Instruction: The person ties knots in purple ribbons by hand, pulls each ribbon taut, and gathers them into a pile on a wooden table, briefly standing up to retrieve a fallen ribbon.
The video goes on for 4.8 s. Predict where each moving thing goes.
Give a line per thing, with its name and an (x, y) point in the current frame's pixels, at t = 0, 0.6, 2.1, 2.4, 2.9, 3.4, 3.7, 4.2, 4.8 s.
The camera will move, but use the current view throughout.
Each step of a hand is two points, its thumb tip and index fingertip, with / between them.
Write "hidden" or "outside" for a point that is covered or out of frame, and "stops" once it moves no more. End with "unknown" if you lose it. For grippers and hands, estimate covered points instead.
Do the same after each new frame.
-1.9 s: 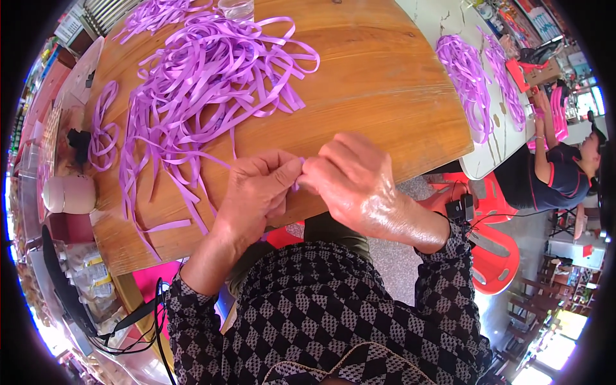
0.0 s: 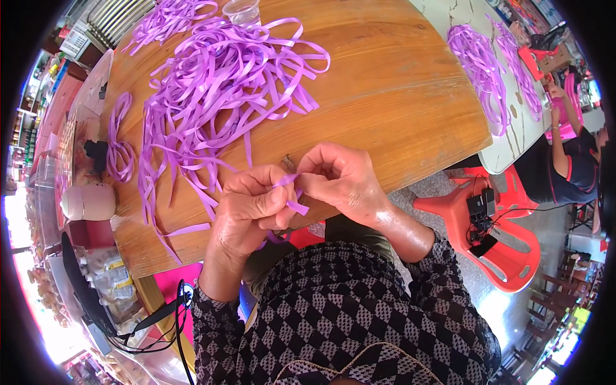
purple ribbon: (292, 190) (296, 172) (299, 180) (302, 181) (299, 176) (296, 176) (293, 182) stops
left hand: (281, 176)/(284, 185) (285, 175)/(291, 167) (296, 183)/(295, 176) (297, 185)/(298, 178) (296, 181)/(301, 183) (291, 181)/(296, 178) (289, 188)/(293, 185) (291, 191)/(289, 184) (289, 187)/(288, 181)
right hand: (302, 178)/(301, 172) (301, 179)/(309, 172) (307, 183)/(313, 175) (309, 188)/(312, 171) (311, 183)/(312, 169) (310, 187)/(314, 172) (309, 185)/(310, 177) (309, 187)/(306, 185) (308, 191)/(311, 171)

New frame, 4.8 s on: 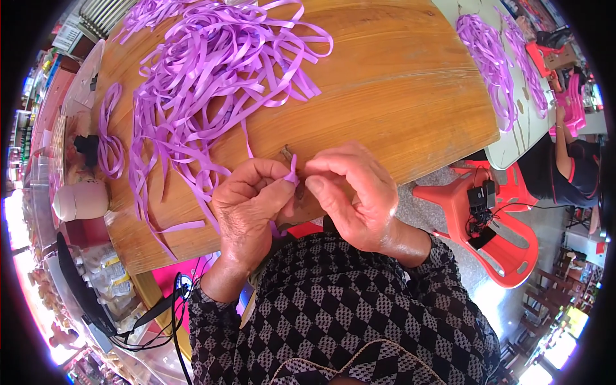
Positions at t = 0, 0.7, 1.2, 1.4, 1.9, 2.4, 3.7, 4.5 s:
purple ribbon: (292, 176) (298, 191) (298, 192) (296, 196) (297, 204) (296, 202) (297, 194) (301, 197)
left hand: (288, 181)/(288, 174) (290, 202)/(294, 192) (292, 198)/(290, 194) (291, 199)/(289, 197) (289, 202)/(289, 199) (285, 200)/(282, 198) (289, 198)/(292, 195) (292, 193)/(298, 194)
right hand: (309, 185)/(314, 164) (310, 201)/(299, 171) (305, 199)/(292, 181) (306, 203)/(296, 189) (307, 202)/(300, 193) (311, 201)/(304, 196) (311, 197)/(315, 186) (303, 204)/(301, 184)

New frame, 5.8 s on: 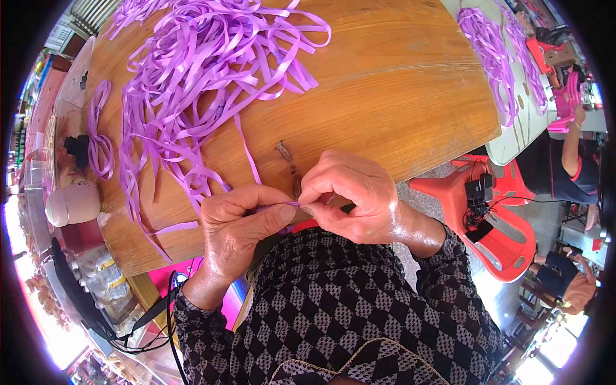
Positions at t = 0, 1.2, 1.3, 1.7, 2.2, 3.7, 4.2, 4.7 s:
purple ribbon: (294, 204) (294, 217) (298, 221) (275, 207) (285, 219) (300, 246) (189, 240) (275, 128)
left hand: (290, 208)/(291, 203) (289, 226)/(285, 221) (293, 235)/(289, 228) (258, 214)/(258, 213) (281, 217)/(282, 212) (296, 257)/(294, 246) (60, 251)/(59, 236) (115, 169)/(92, 165)
right hand: (307, 212)/(308, 195) (315, 206)/(298, 202) (317, 205)/(304, 208) (338, 166)/(324, 156) (298, 207)/(277, 196) (324, 245)/(311, 230) (289, 204)/(270, 191) (410, 107)/(410, 107)

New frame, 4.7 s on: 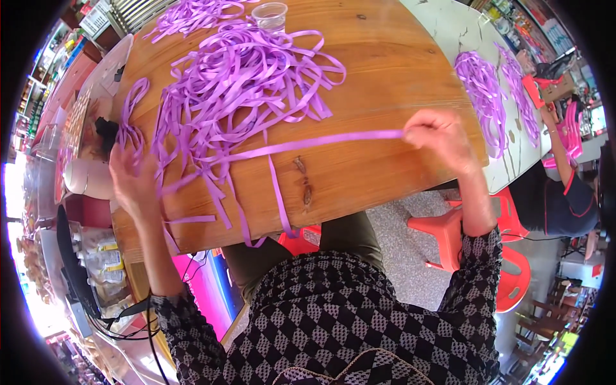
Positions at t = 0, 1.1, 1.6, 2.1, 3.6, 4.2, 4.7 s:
purple ribbon: (298, 144) (301, 196) (281, 191) (299, 184) (271, 196) (309, 192) (317, 193)
left hand: (150, 151)/(129, 140) (319, 204)/(318, 204) (303, 193)/(292, 172) (299, 190)/(288, 184) (197, 156)/(212, 158) (303, 195)/(303, 189) (311, 201)/(312, 199)
right hand: (406, 137)/(407, 137) (318, 181)/(321, 170) (303, 176)/(299, 174) (309, 182)/(302, 168) (324, 203)/(332, 195) (321, 196)/(327, 191) (329, 194)/(335, 185)

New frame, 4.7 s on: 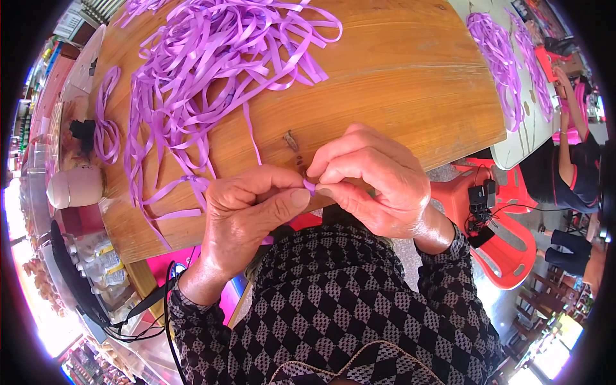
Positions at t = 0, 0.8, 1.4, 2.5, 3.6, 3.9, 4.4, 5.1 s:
purple ribbon: (309, 185) (314, 185) (317, 196) (320, 199) (320, 196) (325, 190) (328, 186) (321, 180)
left hand: (302, 194)/(304, 190) (304, 190)/(306, 181) (307, 201)/(305, 198) (306, 201)/(305, 195) (315, 203)/(309, 193) (317, 195)/(317, 188) (321, 188)/(318, 185) (314, 187)/(315, 186)
right hand: (325, 184)/(331, 177) (316, 211)/(304, 172) (311, 211)/(315, 192) (325, 212)/(323, 188) (337, 195)/(336, 188) (339, 192)/(339, 184) (340, 189)/(335, 176) (339, 185)/(332, 163)

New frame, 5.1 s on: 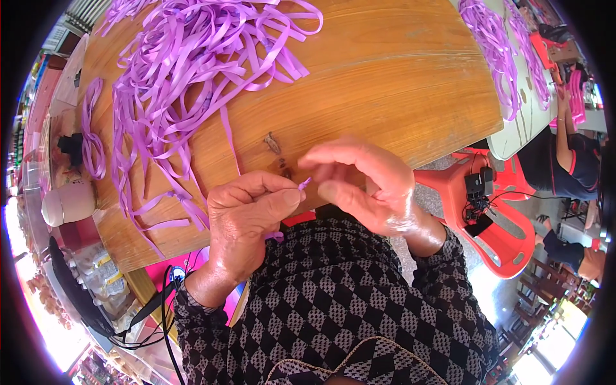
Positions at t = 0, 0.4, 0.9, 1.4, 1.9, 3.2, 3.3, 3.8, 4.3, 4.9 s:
purple ribbon: (303, 185) (311, 212) (304, 208) (326, 258) (284, 168) (265, 199) (263, 199) (274, 162) (291, 159) (274, 123)
left hand: (296, 193)/(298, 190) (301, 210)/(299, 208) (289, 211)/(287, 208) (309, 261)/(308, 256) (218, 216)/(214, 208) (256, 217)/(255, 200) (259, 215)/(253, 199) (161, 208)/(158, 203) (103, 226)/(104, 225) (110, 211)/(109, 206)
right hand: (323, 189)/(314, 166) (321, 214)/(324, 205) (320, 229)/(324, 191) (336, 267)/(351, 245) (458, 108)/(469, 109) (273, 213)/(254, 170) (273, 214)/(257, 180) (416, 127)/(412, 121) (502, 117)/(500, 116) (476, 99)/(469, 95)

